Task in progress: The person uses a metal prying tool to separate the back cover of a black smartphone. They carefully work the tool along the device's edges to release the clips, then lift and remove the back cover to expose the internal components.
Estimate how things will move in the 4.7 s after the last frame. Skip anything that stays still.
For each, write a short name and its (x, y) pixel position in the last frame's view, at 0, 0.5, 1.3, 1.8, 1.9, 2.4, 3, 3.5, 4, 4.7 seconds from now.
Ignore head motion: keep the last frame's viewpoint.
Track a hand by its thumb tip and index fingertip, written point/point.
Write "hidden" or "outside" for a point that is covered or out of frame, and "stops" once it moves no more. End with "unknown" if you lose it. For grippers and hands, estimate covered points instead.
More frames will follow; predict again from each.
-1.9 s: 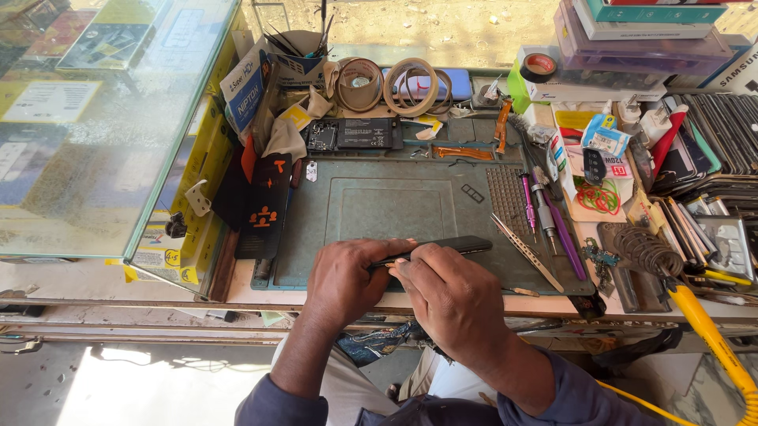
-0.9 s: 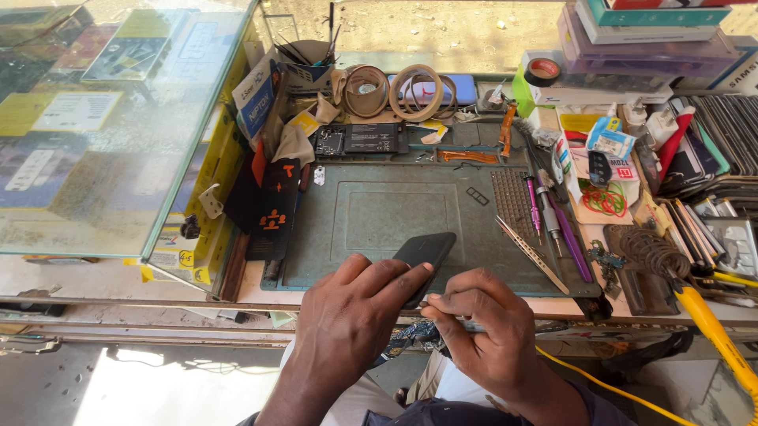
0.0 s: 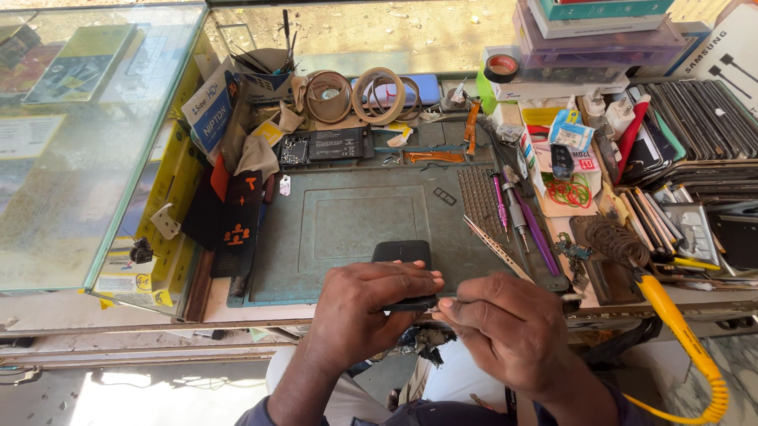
black smartphone: (402, 277) (402, 273) (406, 270) (409, 272) (410, 270) (418, 263) (415, 260) (416, 258) (420, 251) (438, 250)
black phone back cover: (402, 271) (402, 268) (406, 265) (410, 267) (411, 265) (416, 258) (412, 254) (412, 252) (416, 245) (436, 248)
metal prying tool: (497, 311) (504, 311) (541, 299) (556, 309) (566, 323) (512, 318) hidden hidden hidden hidden
left hand: (413, 314)/(436, 283) (414, 310)/(439, 277) (427, 299)/(447, 272) (434, 299)/(450, 282) (442, 297)/(453, 277) (449, 280)/(457, 260) (447, 281)/(456, 260) (454, 274)/(460, 254) (457, 265)/(463, 248) (458, 260)/(467, 239)
right hand: (441, 315)/(455, 313) (441, 310)/(450, 304) (466, 309)/(457, 295) (470, 324)/(464, 302) (471, 317)/(470, 302) (468, 289)/(480, 283) (468, 289)/(474, 279) (470, 288)/(479, 286) (484, 290)/(482, 268) (487, 262)/(482, 253)

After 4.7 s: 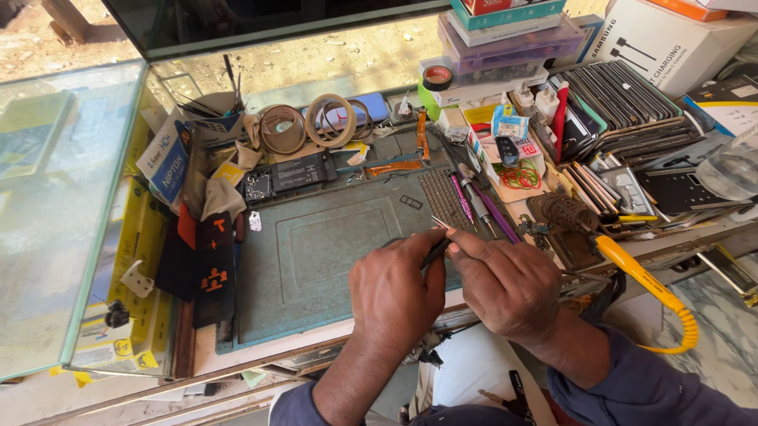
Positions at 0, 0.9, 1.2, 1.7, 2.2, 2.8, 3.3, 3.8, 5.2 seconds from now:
black smartphone: (417, 251) (412, 256) (415, 268) (376, 295) (339, 289) (341, 283) (339, 281) (393, 377) (411, 401)
black phone back cover: (415, 248) (412, 254) (414, 266) (375, 291) (339, 286) (341, 279) (338, 278) (393, 375) (414, 400)
metal prying tool: hidden (498, 265) (489, 275) (473, 292) (461, 283) (455, 281) (449, 257) (444, 250) (444, 250)
left hand: (437, 256)/(442, 235) (405, 268)/(415, 236) (399, 287)/(405, 243) (353, 310)/(314, 252) (333, 309)/(281, 277) (349, 296)/(293, 286) (328, 294)/(268, 262) (391, 398)/(372, 330) (406, 412)/(398, 345)
right hand: (464, 252)/(458, 245) (464, 250)/(457, 228) (452, 276)/(432, 253) (446, 289)/(424, 276) (431, 286)/(431, 274) (414, 281)/(413, 270) (424, 259)/(407, 240) (377, 408)/(359, 345) (406, 388)/(397, 356)

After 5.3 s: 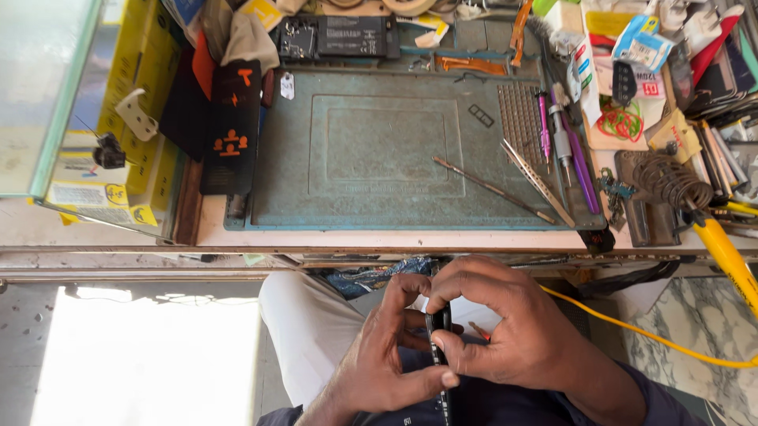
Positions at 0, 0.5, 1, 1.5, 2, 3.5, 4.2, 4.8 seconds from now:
black smartphone: (439, 359) (428, 377) (332, 273) (326, 245) (353, 223) (362, 219) (366, 227) (372, 224)
black phone back cover: (444, 359) (431, 376) (331, 262) (326, 232) (348, 213) (351, 212) (354, 219) (360, 212)
metal prying tool: (494, 189) (494, 189) (487, 194) (566, 157) (515, 260) (445, 290) (453, 294) (530, 279)
left hand: (451, 378)/(426, 287) (432, 384)/(444, 328) (316, 285)/(316, 201) (305, 243)/(303, 184) (347, 216)/(317, 182) (358, 212)/(326, 191) (355, 228)/(329, 198) (345, 226)/(342, 154)
right hand: (443, 343)/(440, 308) (415, 348)/(397, 302) (495, 201)/(504, 195) (589, 162)/(577, 161) (514, 250)/(502, 241) (438, 243)/(453, 237) (445, 241)/(465, 237) (544, 262)/(501, 236)

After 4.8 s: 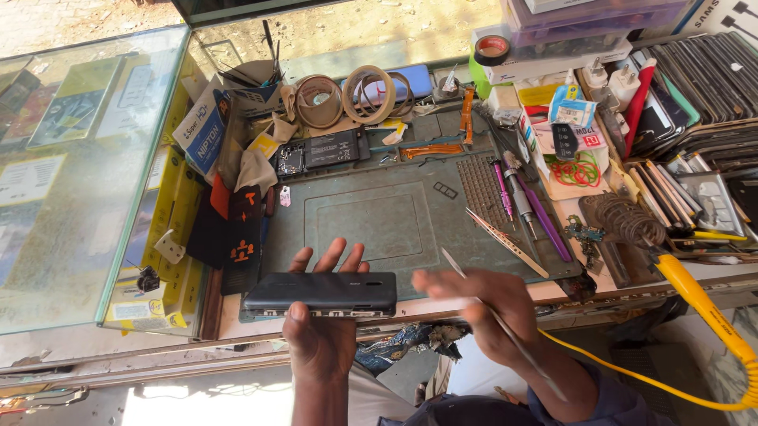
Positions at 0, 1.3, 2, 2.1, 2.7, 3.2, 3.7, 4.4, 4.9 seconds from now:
black smartphone: (321, 301) (367, 275) (369, 264) (368, 265) (376, 266) (379, 271) stops
black phone back cover: (321, 291) (368, 243) (385, 216) (384, 214) (393, 212) (384, 251) (385, 203) (352, 200) (345, 212)
metal prying tool: (503, 324) (469, 260) (490, 243) (491, 244) (496, 246) (474, 265) (443, 269) (388, 215) (448, 189)
left hand: (300, 306)/(308, 247) (352, 291)/(315, 232) (350, 295)/(318, 233) (353, 296)/(321, 230) (357, 298)/(322, 231) (349, 265)/(345, 252) (373, 248)/(358, 242) (317, 254)/(312, 257) (329, 262)/(322, 265)
right hand: (462, 310)/(436, 292) (410, 269)/(431, 241) (442, 238)/(453, 233) (444, 236)/(452, 230) (454, 223)/(449, 225) (420, 264)/(431, 245) (383, 256)/(400, 188) (360, 236)/(355, 176) (426, 191)/(433, 175)

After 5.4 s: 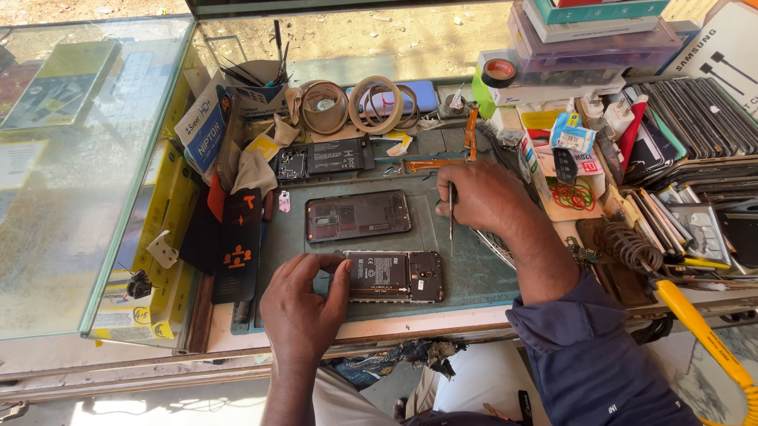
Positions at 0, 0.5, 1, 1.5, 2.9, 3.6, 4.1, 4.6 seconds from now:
metal prying tool: (451, 215) (438, 213) (445, 217) (463, 191) (496, 173) (481, 186) stops
silver metal tweezers: (495, 248) (495, 248) (495, 248) (495, 248) (495, 248) (495, 248) (510, 209) (514, 161)
left hand: (346, 266)/(339, 269) (349, 265)/(341, 268) (349, 264)/(340, 267) (392, 300)/(369, 235) (397, 300)/(367, 246) (392, 298)/(365, 246) stops
right hand: (443, 212)/(453, 197) (413, 203)/(431, 194) (422, 199)/(436, 188) (461, 165)/(461, 157) (490, 168)/(507, 164) (513, 210)/(520, 196) (493, 208)/(511, 203) (495, 216)/(501, 212)

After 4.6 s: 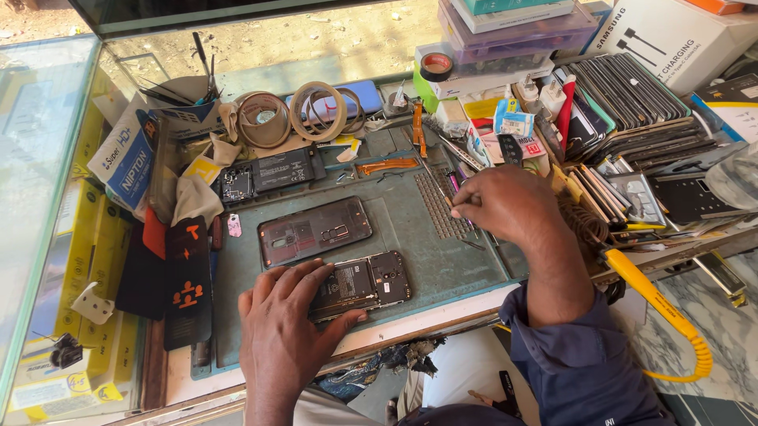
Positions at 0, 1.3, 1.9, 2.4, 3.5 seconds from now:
grey precision screwdriver: (490, 222) (490, 222) (490, 222) (490, 222) (427, 226)
left hand: (362, 317)/(325, 264) (366, 331)/(331, 278) (369, 321)/(330, 268) stops
right hand: (457, 212)/(462, 207) (135, 279)/(139, 126) (465, 173)/(471, 166) (468, 193)/(476, 190) (409, 228)/(416, 212)

